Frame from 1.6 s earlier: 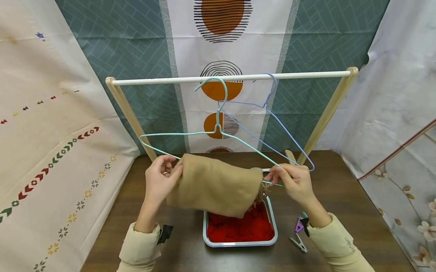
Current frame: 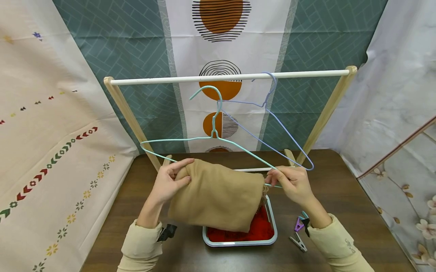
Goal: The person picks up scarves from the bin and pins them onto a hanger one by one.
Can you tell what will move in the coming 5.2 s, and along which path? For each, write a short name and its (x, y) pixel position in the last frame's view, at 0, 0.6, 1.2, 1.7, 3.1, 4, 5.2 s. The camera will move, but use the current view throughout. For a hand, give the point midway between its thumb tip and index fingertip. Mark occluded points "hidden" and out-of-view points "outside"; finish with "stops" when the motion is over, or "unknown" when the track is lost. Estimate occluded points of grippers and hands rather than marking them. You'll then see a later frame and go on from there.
mint green hanger: (215, 135) (220, 133) (213, 141) (209, 147) (215, 144) (217, 137) (206, 144)
tan fringed scarf: (218, 196) (215, 186) (217, 195) (216, 199) (220, 198) (220, 189) (226, 201)
left hand: (190, 169) (185, 164) (189, 165) (190, 165) (188, 171) (188, 165) (211, 183)

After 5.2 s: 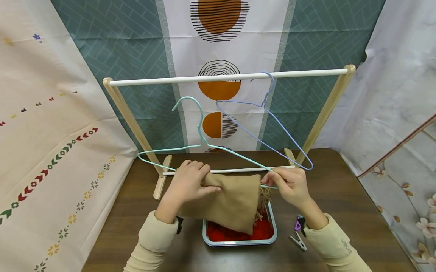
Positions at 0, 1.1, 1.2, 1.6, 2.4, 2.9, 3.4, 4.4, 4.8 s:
mint green hanger: (204, 144) (215, 140) (214, 141) (215, 142) (212, 142) (210, 144) (208, 140) (203, 139) (212, 136)
tan fringed scarf: (225, 200) (225, 195) (225, 194) (225, 198) (221, 198) (219, 200) (218, 196) (215, 188) (222, 193)
left hand: (210, 183) (184, 172) (186, 173) (182, 173) (189, 175) (191, 177) (236, 182) (242, 176) (234, 178)
right hand: (266, 177) (277, 176) (276, 176) (278, 176) (277, 177) (277, 177) (273, 175) (267, 176) (274, 173)

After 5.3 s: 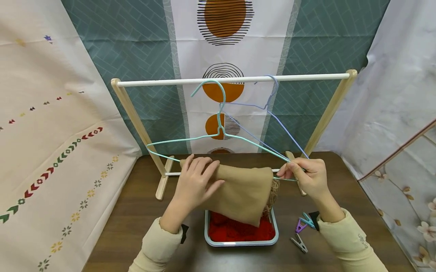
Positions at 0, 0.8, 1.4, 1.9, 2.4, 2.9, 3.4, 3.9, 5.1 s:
mint green hanger: (221, 133) (232, 132) (235, 133) (236, 134) (231, 132) (229, 127) (229, 127) (232, 129) (234, 132)
red clothespin: hidden (320, 226) (320, 226) (320, 226) (320, 226) (320, 226) (320, 226) (321, 228) (324, 215)
left hand: (218, 171) (182, 143) (185, 150) (181, 149) (177, 146) (175, 144) (176, 144) (178, 146) (182, 148)
right hand: (284, 167) (295, 165) (295, 166) (302, 161) (321, 176) (322, 194) (318, 213) (320, 232) (324, 220)

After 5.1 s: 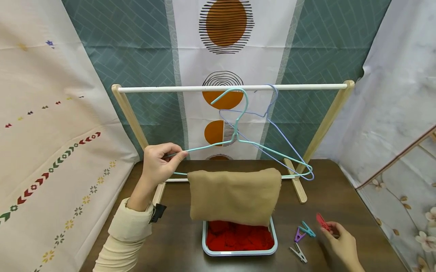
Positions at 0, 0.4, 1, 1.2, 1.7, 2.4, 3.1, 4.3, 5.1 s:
mint green hanger: (235, 139) (235, 139) (238, 140) (238, 141) (239, 142) (240, 143) (241, 144) (241, 144) (244, 143)
red clothespin: (324, 223) (321, 211) (314, 202) (306, 197) (288, 186) (291, 189) (274, 182) (220, 171) (200, 174)
left hand: (183, 155) (182, 155) (185, 156) (185, 156) (185, 157) (186, 159) (187, 159) stops
right hand: (323, 228) (320, 217) (312, 207) (304, 201) (284, 190) (285, 190) (267, 182) (217, 172) (194, 171)

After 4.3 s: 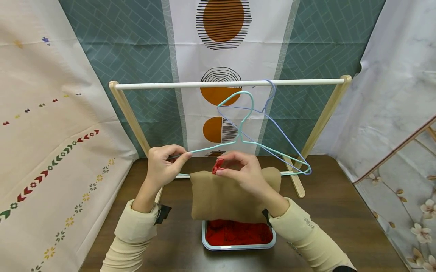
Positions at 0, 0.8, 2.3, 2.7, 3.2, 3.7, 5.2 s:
tan fringed scarf: (234, 196) (235, 195) (240, 195) (242, 195) (244, 194) (243, 198) (237, 194)
red clothespin: (217, 166) (198, 170) (202, 168) (202, 174) (203, 174) (202, 176) (196, 174)
left hand: (186, 156) (188, 156) (193, 159) (195, 160) (196, 159) (195, 161) (189, 160)
right hand: (215, 168) (192, 167) (196, 169) (197, 170) (197, 174) (206, 169) (264, 191)

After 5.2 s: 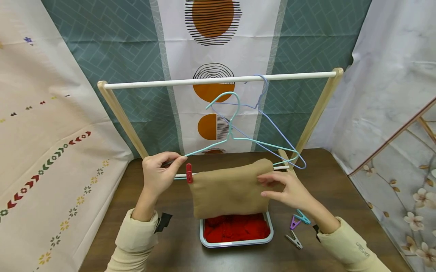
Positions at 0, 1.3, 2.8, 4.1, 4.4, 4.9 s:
purple clothespin: (294, 223) (294, 223) (294, 223) (292, 218) (293, 212) (291, 204)
right hand: (259, 187) (292, 206) (295, 221) (297, 219) (297, 213) (296, 205)

